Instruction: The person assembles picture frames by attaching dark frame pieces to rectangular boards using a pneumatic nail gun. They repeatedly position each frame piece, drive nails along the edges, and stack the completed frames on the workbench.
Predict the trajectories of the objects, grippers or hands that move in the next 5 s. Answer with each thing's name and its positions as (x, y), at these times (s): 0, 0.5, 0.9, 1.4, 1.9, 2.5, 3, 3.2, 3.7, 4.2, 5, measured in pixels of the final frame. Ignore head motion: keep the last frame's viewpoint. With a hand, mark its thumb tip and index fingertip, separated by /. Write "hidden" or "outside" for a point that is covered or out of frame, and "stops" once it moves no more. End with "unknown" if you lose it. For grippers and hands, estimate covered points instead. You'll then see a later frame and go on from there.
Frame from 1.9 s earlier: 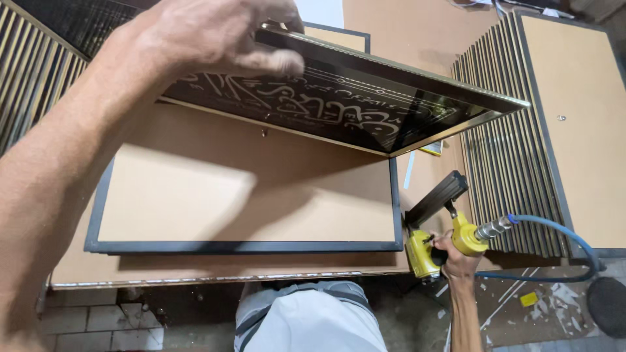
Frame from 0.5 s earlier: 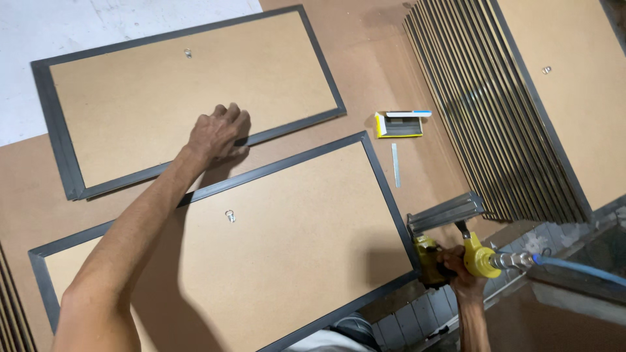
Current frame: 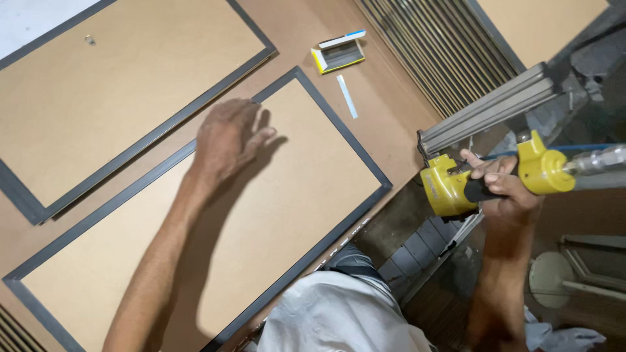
yellow pneumatic nail gun: (484, 166) (402, 192) (325, 166) (322, 171) (324, 170) (265, 91) (273, 93) (276, 98) (349, 122) (331, 93) (252, 143)
left hand: (276, 134)/(256, 105) (315, 240)/(320, 165) (298, 221)/(292, 192) (304, 220)/(293, 190) (303, 219)/(293, 195) (247, 161)/(238, 139) (253, 162)/(244, 138) (262, 172)/(251, 146) (131, 204)/(111, 198) (151, 204)/(126, 205) (158, 196)/(135, 199)
right hand: (502, 181)/(504, 177) (412, 199)/(407, 176) (293, 193)/(305, 172) (305, 198)/(320, 172) (306, 202)/(318, 178) (233, 120)/(252, 103) (245, 121)/(263, 88) (251, 131)/(268, 97) (336, 118)/(348, 116) (325, 90)/(335, 93) (253, 151)/(261, 150)

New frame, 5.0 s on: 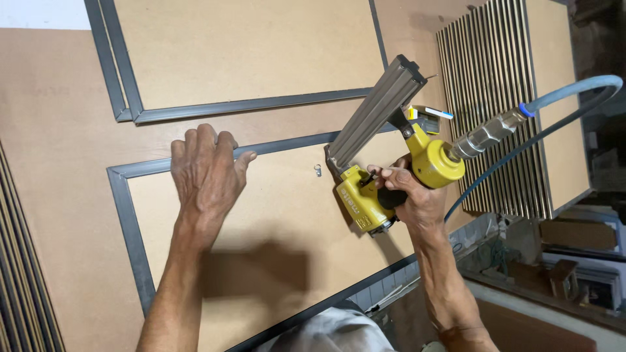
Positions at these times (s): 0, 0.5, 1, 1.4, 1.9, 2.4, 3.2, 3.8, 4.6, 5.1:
yellow pneumatic nail gun: (393, 164) (392, 162) (312, 163) (315, 165) (255, 140) (223, 127) (247, 205) (302, 204) (313, 296) (365, 262)
left hand: (253, 158)/(229, 149) (259, 153)/(237, 146) (223, 147)/(207, 139) (227, 145)/(211, 138) (201, 288)/(144, 263) (199, 292)/(168, 263) (194, 273)/(167, 249) (243, 289)/(200, 264) (271, 294)/(226, 255) (285, 298)/(234, 255)
right hand: (392, 171)/(395, 173) (390, 172)/(394, 169) (314, 172)/(319, 170) (317, 172)/(320, 167) (267, 170)/(283, 161) (237, 156)/(248, 143) (265, 235)/(275, 230) (321, 231)/(326, 220) (357, 287)/(307, 324) (398, 268)/(378, 279)

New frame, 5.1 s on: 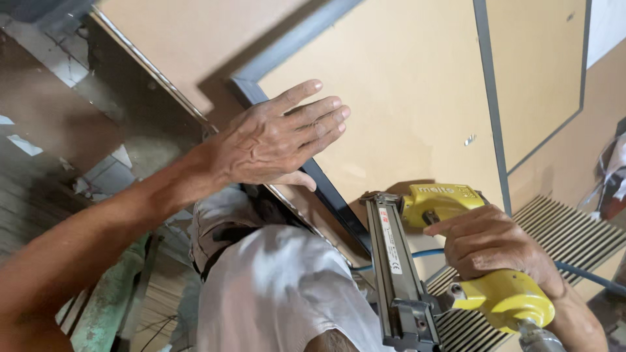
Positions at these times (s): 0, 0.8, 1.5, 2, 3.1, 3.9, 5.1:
yellow pneumatic nail gun: (450, 254) (448, 282) (461, 304) (467, 326) (476, 347) (406, 279) (400, 288)
dark-edged picture frame: (406, 122) (406, 122) (406, 122) (406, 122) (389, 179) (530, 136) (496, 50)
left hand: (308, 197)/(342, 120) (341, 226)/(367, 178) (339, 228)/(365, 194) (346, 237)/(368, 221) (339, 214)/(350, 205) (625, 173)/outside (419, 149)/(441, 146)
right hand: (464, 289)/(459, 276) (495, 346)/(465, 302) (485, 347)/(477, 330) outside/(480, 350) outside (406, 278)/(410, 282) (389, 282)/(392, 285)

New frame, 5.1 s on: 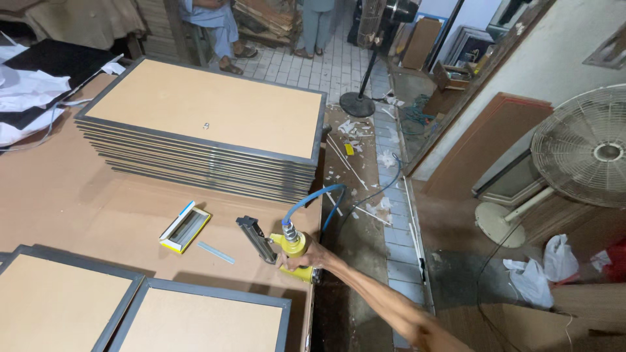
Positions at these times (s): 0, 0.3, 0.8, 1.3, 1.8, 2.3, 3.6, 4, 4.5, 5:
yellow pneumatic nail gun: (284, 249) (297, 234) (251, 308) (214, 344) (213, 348) (147, 329) (211, 290) (175, 280) (179, 276) (172, 286)
left hand: outside/(126, 334) (235, 351)/(205, 320) outside outside outside outside outside outside outside outside
right hand: (287, 266)/(287, 260) (293, 243)/(283, 216) (237, 351)/(232, 327) outside/(210, 349) outside outside/(144, 333) (200, 288)/(210, 287) (176, 281)/(177, 276) (178, 274)/(179, 264) (174, 284)/(170, 276)

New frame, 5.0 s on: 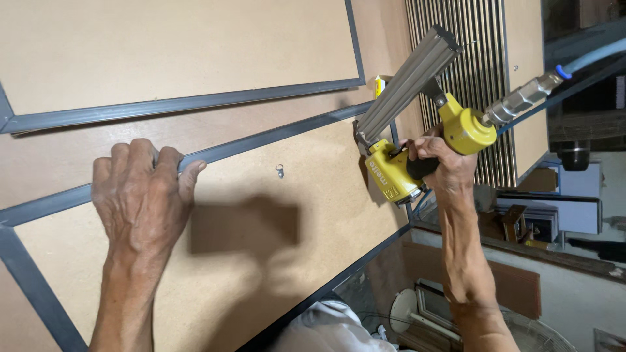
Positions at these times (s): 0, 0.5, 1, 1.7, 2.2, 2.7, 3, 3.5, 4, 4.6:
yellow pneumatic nail gun: (421, 137) (357, 161) (339, 173) (241, 183) (243, 182) (191, 169) (154, 158) (183, 225) (185, 282) (297, 316)
left hand: (202, 170)/(174, 164) (207, 156)/(181, 154) (202, 154)/(182, 149) (150, 152)/(132, 148) (145, 149)/(128, 144) (149, 317)/(60, 305) outside/(92, 332) (145, 341)/(100, 321) (141, 330)/(94, 316) (202, 336)/(167, 319)
right hand: (428, 139)/(430, 132) (363, 171)/(364, 167) (349, 187)/(353, 180) (255, 193)/(258, 185) (259, 193)/(262, 180) (219, 207)/(228, 192) (184, 191)/(200, 181) (216, 266)/(225, 250) (217, 313)/(228, 302) (313, 341)/(313, 320)

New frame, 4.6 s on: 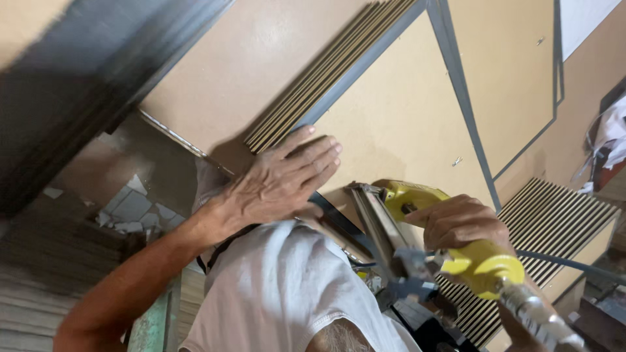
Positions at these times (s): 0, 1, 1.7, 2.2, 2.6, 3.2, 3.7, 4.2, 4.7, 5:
yellow pneumatic nail gun: (435, 244) (433, 261) (447, 285) (461, 294) (464, 309) (469, 308) (468, 300) (405, 272) (400, 274) (400, 279)
dark-edged picture frame: (396, 147) (396, 147) (396, 147) (396, 147) (396, 147) (396, 147) (428, 181) (531, 121) (539, 51) (526, 63)
left hand: (314, 188)/(334, 155) (323, 209)/(339, 164) (347, 236)/(366, 205) (350, 227)/(371, 221) (350, 241)/(372, 234) (352, 235)/(365, 228) (414, 261)/(427, 255) (580, 137)/(619, 115) (515, 84)/(513, 84) (480, 96)/(495, 89)
right hand: (432, 265)/(436, 257) (454, 295)/(446, 265) (469, 319)/(466, 304) (479, 323)/(473, 312) (489, 342)/(465, 322) (489, 343)/(478, 325) (458, 305)/(459, 312) (401, 270)/(403, 274) (392, 272)/(397, 276) (389, 277)/(394, 281)

